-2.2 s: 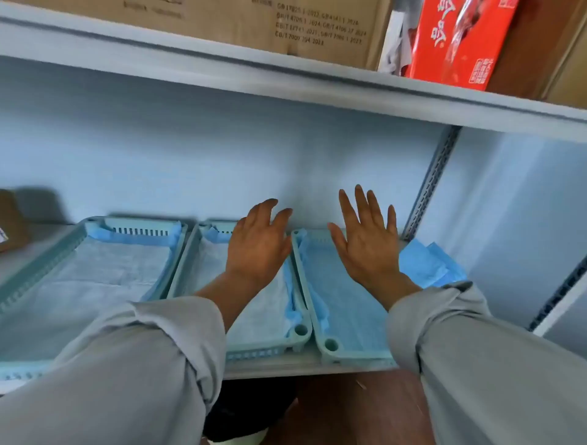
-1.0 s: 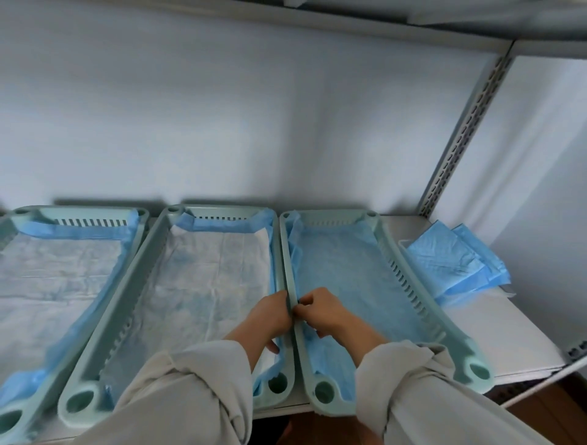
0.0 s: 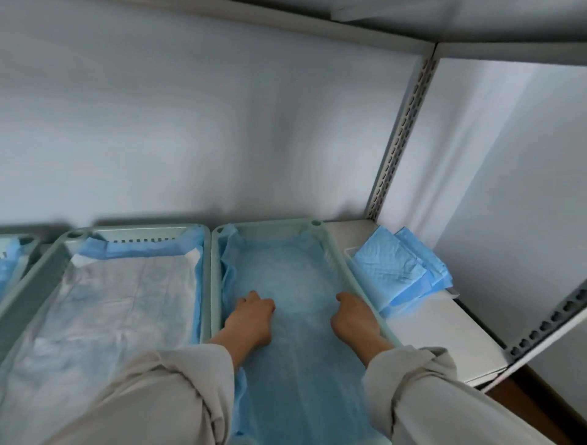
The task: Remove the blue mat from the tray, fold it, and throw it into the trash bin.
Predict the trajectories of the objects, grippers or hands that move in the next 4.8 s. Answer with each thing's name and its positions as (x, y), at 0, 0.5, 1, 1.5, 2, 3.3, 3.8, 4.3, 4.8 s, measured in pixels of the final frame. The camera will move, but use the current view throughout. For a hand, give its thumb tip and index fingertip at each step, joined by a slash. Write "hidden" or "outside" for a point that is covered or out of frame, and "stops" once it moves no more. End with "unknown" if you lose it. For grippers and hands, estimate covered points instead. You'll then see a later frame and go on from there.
blue mat: (298, 326) (298, 330) (309, 344) (333, 337) (334, 327) (280, 369) (268, 313) (254, 308) (231, 334)
left hand: (265, 329)/(270, 305) (266, 320)/(273, 318) (277, 315)/(275, 292) (259, 306)/(257, 310) (254, 301)/(260, 300) (236, 318)/(227, 325) (218, 224)/(220, 235) (186, 213)/(192, 217) (198, 217)/(199, 224)
right hand: (342, 311)/(341, 296) (336, 307)/(339, 303) (347, 283)/(334, 257) (351, 229)/(351, 212) (365, 235)/(353, 213) (283, 431)/(310, 402) (313, 307)/(320, 308) (384, 305)/(374, 309) (286, 330)/(297, 365)

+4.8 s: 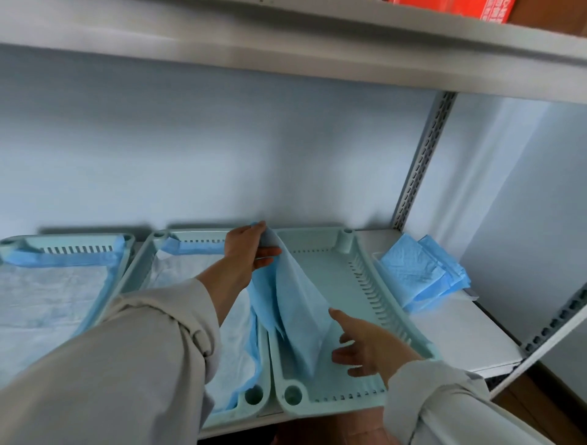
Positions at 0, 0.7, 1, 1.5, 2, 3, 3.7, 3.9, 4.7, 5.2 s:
blue mat: (292, 303) (288, 311) (290, 304) (309, 302) (303, 300) (269, 307) (274, 315) (255, 297) (272, 319) (267, 282)
left hand: (266, 221)/(264, 226) (265, 229)/(265, 229) (262, 222)/(261, 222) (260, 218)/(254, 224) (255, 217)/(252, 223) (202, 309)/(222, 298) (246, 322)/(250, 282) (289, 330)/(297, 293) (298, 278)/(292, 291) (273, 246)/(254, 250)
right hand: (327, 310)/(335, 341) (319, 320)/(316, 328) (314, 311)/(319, 318) (383, 270)/(380, 275) (370, 284)/(368, 265) (336, 325)/(338, 309) (323, 299)/(328, 293) (316, 285)/(321, 275) (304, 269)/(297, 247) (329, 271)/(336, 272)

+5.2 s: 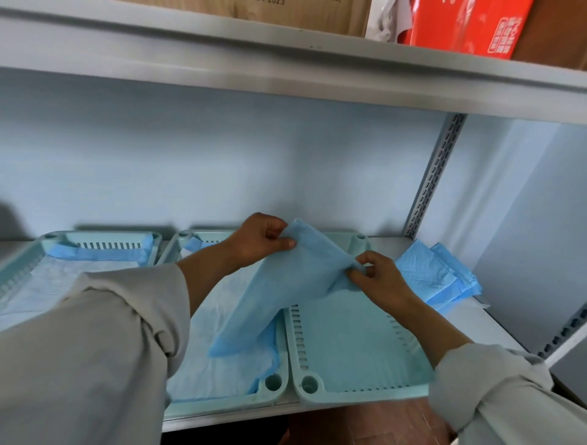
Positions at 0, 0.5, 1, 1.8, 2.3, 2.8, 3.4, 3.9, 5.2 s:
blue mat: (289, 278) (326, 276) (359, 235) (358, 318) (347, 325) (352, 317) (367, 321) (359, 268) (347, 330)
left hand: (296, 244)/(278, 248) (317, 243)/(312, 239) (337, 207)/(338, 208) (315, 276)/(316, 263) (319, 322)/(327, 301) (321, 325)/(303, 299) (363, 294)/(353, 283) (345, 245)/(341, 240) (337, 320)/(335, 319)
right hand: (346, 270)/(353, 271) (361, 283)/(367, 283) (407, 233)/(394, 218) (393, 289)/(390, 270) (368, 332)/(363, 318) (355, 342)/(345, 326) (356, 305)/(361, 308) (382, 266)/(376, 258) (357, 320)/(359, 319)

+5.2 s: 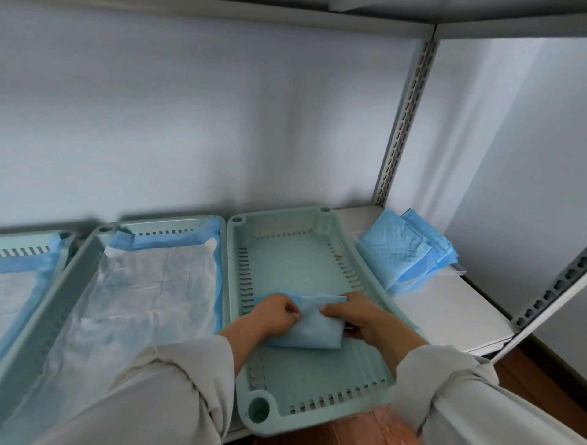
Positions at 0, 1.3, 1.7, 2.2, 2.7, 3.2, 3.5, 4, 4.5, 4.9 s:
blue mat: (310, 323) (223, 367) outside outside outside outside outside outside outside outside
left hand: (298, 313)/(296, 311) (207, 341)/(201, 325) outside outside outside outside outside outside outside outside
right hand: (320, 311)/(324, 307) (224, 357)/(238, 326) outside/(190, 441) outside outside outside outside outside outside outside

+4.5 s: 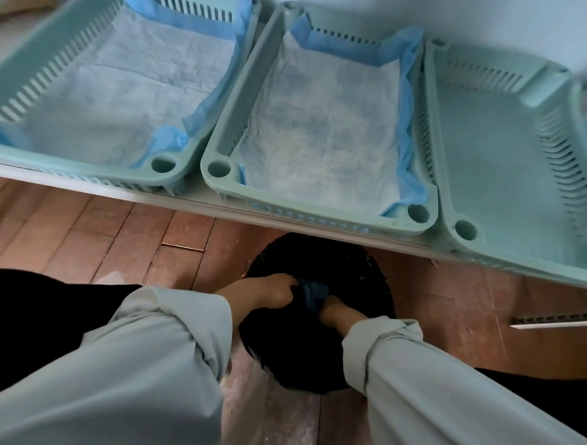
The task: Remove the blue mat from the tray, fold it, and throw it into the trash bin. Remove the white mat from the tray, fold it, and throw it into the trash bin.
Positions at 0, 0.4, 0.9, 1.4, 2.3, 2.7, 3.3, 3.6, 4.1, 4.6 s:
blue mat: (310, 298) (316, 327) (316, 327) hidden hidden hidden hidden hidden hidden hidden
white mat with blue edges: (326, 128) (326, 128) (326, 128) (326, 128) (333, 128) (334, 124) (362, 113) (393, 95) (365, 83) (379, 100)
left hand: (286, 291)/(297, 284) (293, 286)/(306, 292) (310, 186)/(328, 205) (291, 83)/(313, 83) (281, 116)/(283, 108) (315, 59)/(298, 91) (332, 78)/(307, 140) (335, 48)/(343, 85) outside (300, 40)/(296, 59)
right hand: (318, 308)/(320, 305) (318, 292)/(320, 292) (372, 246)/(370, 250) (373, 140)/(367, 146) (376, 123)/(373, 119) (380, 84)/(385, 81) (420, 20)/outside outside/(459, 9) (461, 36)/(439, 92) (495, 48)/(490, 23)

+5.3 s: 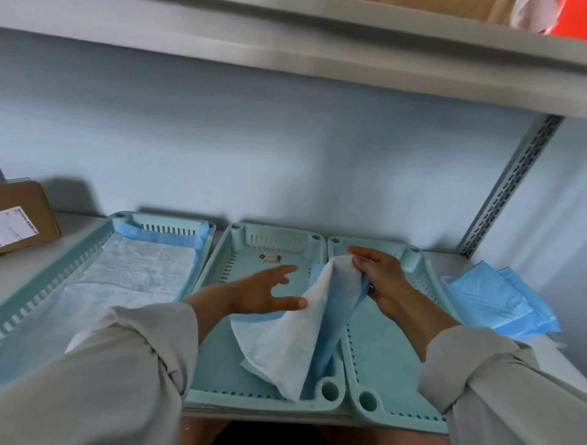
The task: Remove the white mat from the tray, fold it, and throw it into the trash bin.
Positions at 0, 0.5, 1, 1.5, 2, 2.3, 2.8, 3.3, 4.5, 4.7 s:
white mat with blue edges: (303, 326) (291, 300) (330, 251) (313, 330) (311, 330) (308, 330) (273, 338) (278, 332) (264, 330) (262, 327)
left hand: (306, 308)/(300, 267) (264, 283)/(258, 283) (264, 269)/(298, 257) (249, 361)/(267, 337) (297, 374)/(316, 362) (291, 371)/(304, 364) (236, 345)/(240, 326) (248, 357)/(275, 344) (241, 336)/(245, 329) (239, 321)/(241, 313)
right hand: (352, 260)/(346, 250) (341, 248)/(335, 245) (393, 261)/(386, 242) (375, 363)/(391, 358) (357, 348)/(375, 347) (353, 338)/(369, 335) (270, 319)/(273, 338) (281, 389)/(275, 369) (283, 352)/(288, 348) (284, 333)/(292, 338)

